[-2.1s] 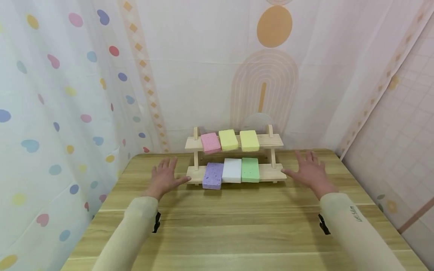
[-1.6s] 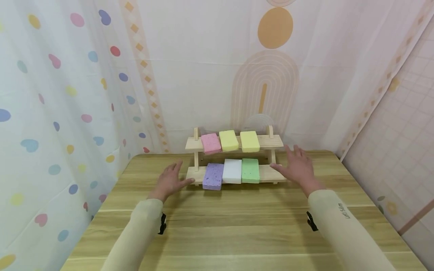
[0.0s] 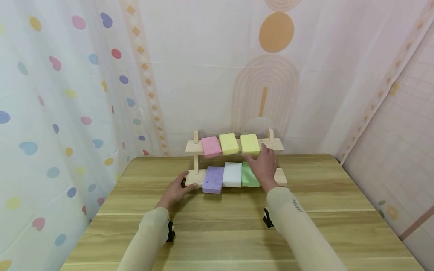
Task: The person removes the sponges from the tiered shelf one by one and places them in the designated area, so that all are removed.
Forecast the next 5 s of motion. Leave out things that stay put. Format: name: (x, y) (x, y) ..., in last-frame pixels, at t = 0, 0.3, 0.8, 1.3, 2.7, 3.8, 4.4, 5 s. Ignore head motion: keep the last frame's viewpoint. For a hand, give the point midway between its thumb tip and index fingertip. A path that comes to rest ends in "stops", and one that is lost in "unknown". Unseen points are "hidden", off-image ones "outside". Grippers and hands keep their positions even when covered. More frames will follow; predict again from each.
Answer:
yellow sponge: (250, 144) (250, 143) (251, 144) (260, 145) (305, 158) (300, 175) stops
right hand: (243, 148) (241, 147) (241, 149) (251, 150) (294, 163) (289, 180) stops

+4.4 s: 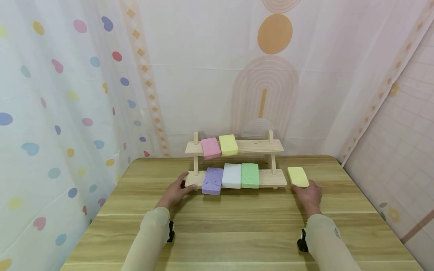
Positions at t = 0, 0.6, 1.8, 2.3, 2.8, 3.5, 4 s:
right hand: (290, 183) (292, 182) (291, 164) (279, 155) (262, 146) (237, 144) (225, 146)

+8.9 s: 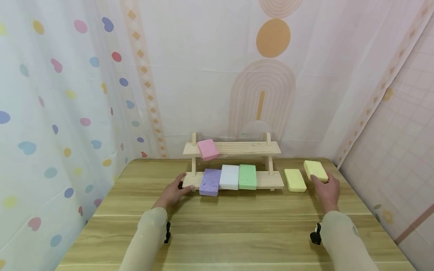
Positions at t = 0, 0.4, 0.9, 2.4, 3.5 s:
yellow sponge: (315, 171) (314, 175) (313, 178) stops
right hand: (308, 174) (306, 178) (306, 181) (296, 164) (258, 148)

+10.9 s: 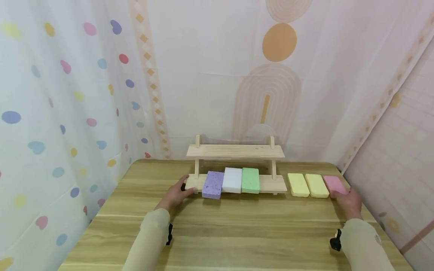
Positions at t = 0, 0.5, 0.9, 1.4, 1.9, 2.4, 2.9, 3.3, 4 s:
right hand: (329, 189) (335, 184) (320, 175) (293, 171) (264, 174) (246, 181) (242, 183) stops

